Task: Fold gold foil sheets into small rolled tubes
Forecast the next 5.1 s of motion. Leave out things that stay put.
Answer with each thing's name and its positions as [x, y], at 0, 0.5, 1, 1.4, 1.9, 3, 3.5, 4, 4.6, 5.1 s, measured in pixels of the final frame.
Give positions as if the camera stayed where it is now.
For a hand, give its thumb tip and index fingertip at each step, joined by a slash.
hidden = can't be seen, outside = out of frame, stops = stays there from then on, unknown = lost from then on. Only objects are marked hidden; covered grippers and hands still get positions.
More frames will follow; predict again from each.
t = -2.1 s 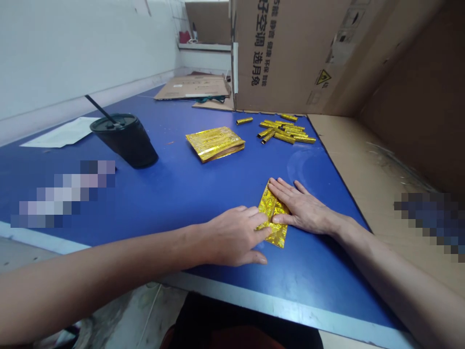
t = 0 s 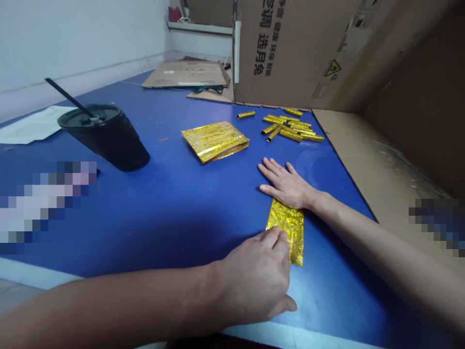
folded gold foil sheet: [286, 226] [287, 222] [287, 221] [290, 221] [291, 221] [287, 218] [294, 223] [290, 218] stops
left hand: [298, 309]/[287, 253] [316, 292]/[301, 239] [300, 324]/[315, 245] outside/[324, 255] outside/[328, 252] unknown
right hand: [259, 189]/[258, 167] [257, 191]/[255, 164] [256, 192]/[255, 164] [255, 193]/[253, 164] [258, 189]/[258, 157] [255, 181]/[256, 160] unknown

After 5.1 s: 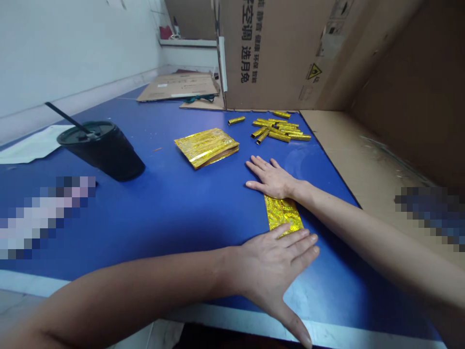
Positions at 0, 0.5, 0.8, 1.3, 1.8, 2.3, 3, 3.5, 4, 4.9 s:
left hand: [318, 348]/[321, 248] [315, 335]/[307, 235] [317, 344]/[307, 239] outside/[309, 242] outside/[315, 252] outside/[314, 251] [296, 276]/[302, 210] [300, 319]/[313, 237] outside/[323, 259] [281, 220]/[287, 221]

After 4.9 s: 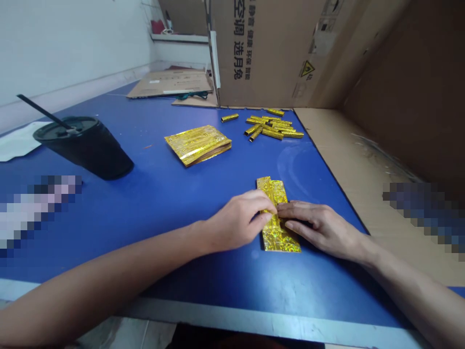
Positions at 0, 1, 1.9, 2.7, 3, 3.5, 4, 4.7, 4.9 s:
folded gold foil sheet: [276, 214] [275, 215] [273, 204] stops
left hand: [271, 217]/[278, 219] [260, 239]/[269, 226] [267, 223]/[267, 223] [263, 216]/[257, 220] [263, 214]/[255, 220] [263, 212]/[254, 218] [263, 213]/[253, 217] [255, 204]/[248, 206] [254, 202]/[248, 203]
right hand: [290, 224]/[272, 218] [295, 238]/[277, 230] [292, 224]/[293, 234] [288, 220]/[292, 230] [288, 219]/[295, 230] [287, 219]/[294, 228] [288, 220]/[296, 227] [282, 233]/[271, 220] [272, 267]/[266, 220]

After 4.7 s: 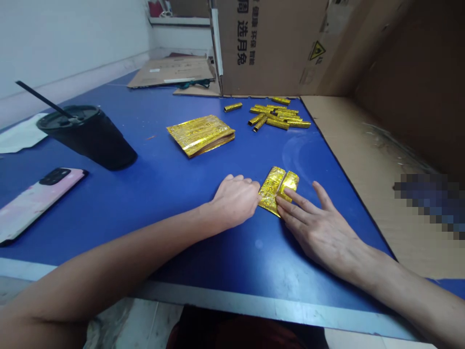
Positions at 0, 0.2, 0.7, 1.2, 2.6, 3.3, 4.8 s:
folded gold foil sheet: [278, 191] [279, 192] [280, 192] [285, 193] [286, 195] [280, 204] [280, 208]
left hand: [258, 195]/[252, 197] [258, 192]/[252, 194] [259, 191]/[251, 192] [264, 195]/[262, 197] [270, 212]/[266, 195] [257, 209]/[267, 195] [262, 210]/[272, 195]
right hand: [286, 224]/[274, 211] [275, 256]/[270, 211] [274, 259]/[270, 213] [275, 270]/[270, 215] [277, 259]/[269, 223] [291, 210]/[288, 204] [280, 213]/[286, 208]

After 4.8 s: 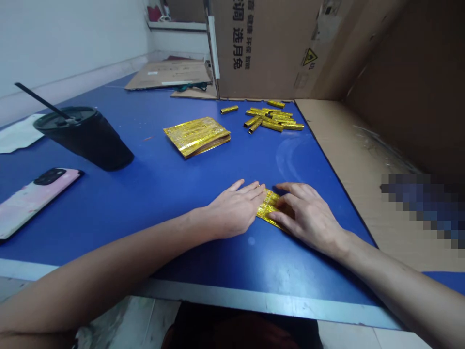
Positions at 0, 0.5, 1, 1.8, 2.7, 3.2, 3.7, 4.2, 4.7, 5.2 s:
folded gold foil sheet: [273, 207] [273, 210] [270, 213] [274, 219] [275, 220] [275, 220] [267, 219] stops
left hand: [256, 210]/[266, 195] [253, 210]/[267, 196] [257, 207]/[271, 195] [257, 210]/[269, 183] [256, 215]/[258, 213] [255, 214]/[256, 212] [246, 204]/[254, 203] [245, 208]/[257, 200] [256, 225]/[259, 199] [254, 228]/[257, 209]
right hand: [273, 212]/[279, 207] [275, 212]/[274, 206] [272, 221]/[268, 213] [271, 226]/[262, 202] [270, 228]/[263, 203] [270, 222]/[265, 193] [270, 225]/[268, 195] [277, 224]/[267, 197] [277, 233]/[269, 197] [280, 233]/[269, 198]

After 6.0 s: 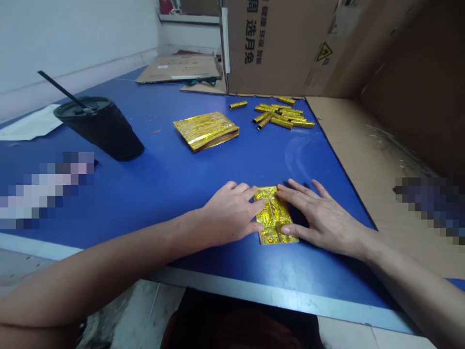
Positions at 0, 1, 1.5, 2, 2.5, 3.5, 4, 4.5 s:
left hand: [263, 226]/[263, 205] [262, 228]/[267, 204] [263, 230]/[264, 194] [273, 241]/[268, 195] [281, 234]/[273, 190] [279, 234]/[267, 188] [263, 226]/[266, 197] [254, 225]/[268, 207]
right hand: [282, 228]/[275, 191] [292, 223]/[284, 194] [290, 229]/[283, 188] [272, 231]/[268, 189] [285, 217]/[282, 188] [280, 220]/[276, 186] [300, 225]/[285, 196] [299, 228]/[288, 205]

